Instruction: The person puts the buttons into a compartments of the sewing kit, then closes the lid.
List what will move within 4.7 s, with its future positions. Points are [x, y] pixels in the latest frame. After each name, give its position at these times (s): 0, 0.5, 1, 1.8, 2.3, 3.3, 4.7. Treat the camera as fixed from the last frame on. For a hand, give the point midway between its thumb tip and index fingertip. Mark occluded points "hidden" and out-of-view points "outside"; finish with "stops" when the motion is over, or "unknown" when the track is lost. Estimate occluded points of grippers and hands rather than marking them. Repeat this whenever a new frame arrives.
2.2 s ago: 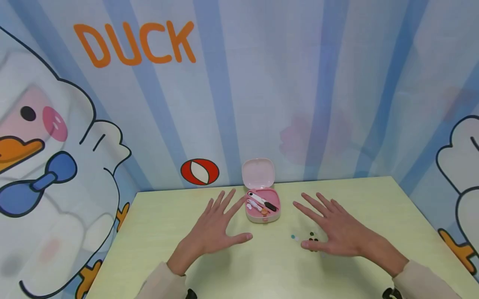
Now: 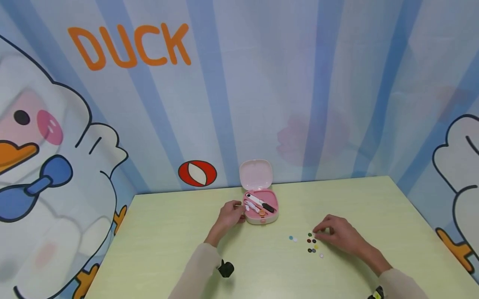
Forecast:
pale pink button: [314, 233] [315, 233] [315, 233] [316, 229] [314, 228] [281, 207] [274, 196]
right hand: [308, 227] [308, 228] [308, 228] [309, 224] [308, 221] [277, 202] [270, 193]

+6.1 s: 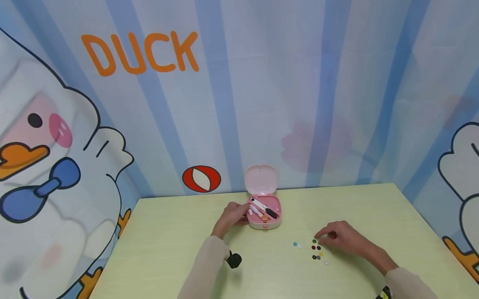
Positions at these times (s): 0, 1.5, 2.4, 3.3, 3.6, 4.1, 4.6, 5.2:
light orange button: [319, 243] [320, 238] [297, 221] [278, 204] [276, 204] [274, 205] stops
right hand: [310, 232] [313, 230] [292, 214] [273, 202] [270, 201] [269, 199] [283, 199] [309, 226]

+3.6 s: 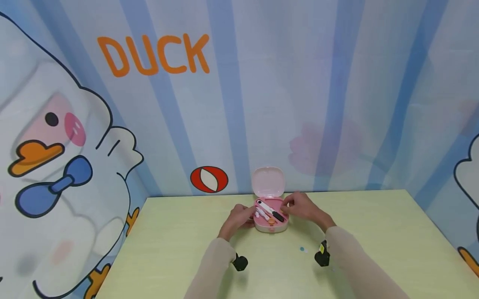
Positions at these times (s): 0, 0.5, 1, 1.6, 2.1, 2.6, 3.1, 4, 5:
dark purple button: [327, 254] [327, 254] [327, 254] [327, 254] [327, 254] [327, 254] [325, 253] [323, 248] [290, 213]
right hand: [277, 204] [276, 202] [291, 202] [317, 231] [323, 246] [320, 244] [318, 246] [315, 239] [286, 209]

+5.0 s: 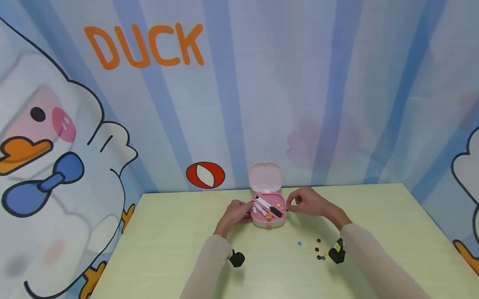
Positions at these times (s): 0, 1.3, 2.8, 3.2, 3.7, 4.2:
dark purple button: [287, 208] [281, 201] stops
right hand: [283, 204] [276, 196] [311, 234] stops

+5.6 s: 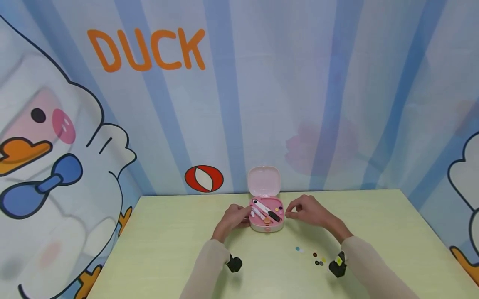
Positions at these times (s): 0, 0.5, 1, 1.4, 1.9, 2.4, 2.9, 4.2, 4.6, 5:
dark green button: [286, 215] [278, 205] [273, 206] stops
white button: [302, 250] [302, 250] [302, 250] [302, 250] [302, 250] [302, 250] [302, 250] [303, 250] [303, 245] [298, 235]
right hand: [282, 210] [273, 204] [270, 202] [269, 202] [275, 198] [289, 212] [298, 234] [297, 242] [297, 237] [294, 228]

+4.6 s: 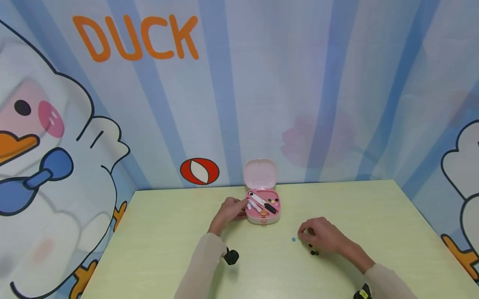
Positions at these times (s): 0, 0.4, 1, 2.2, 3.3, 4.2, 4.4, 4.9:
white button: [299, 237] [294, 227] [284, 209] [274, 197] stops
right hand: [293, 229] [290, 220] [280, 205] [270, 194] [296, 211] [308, 234] [309, 233] [305, 228]

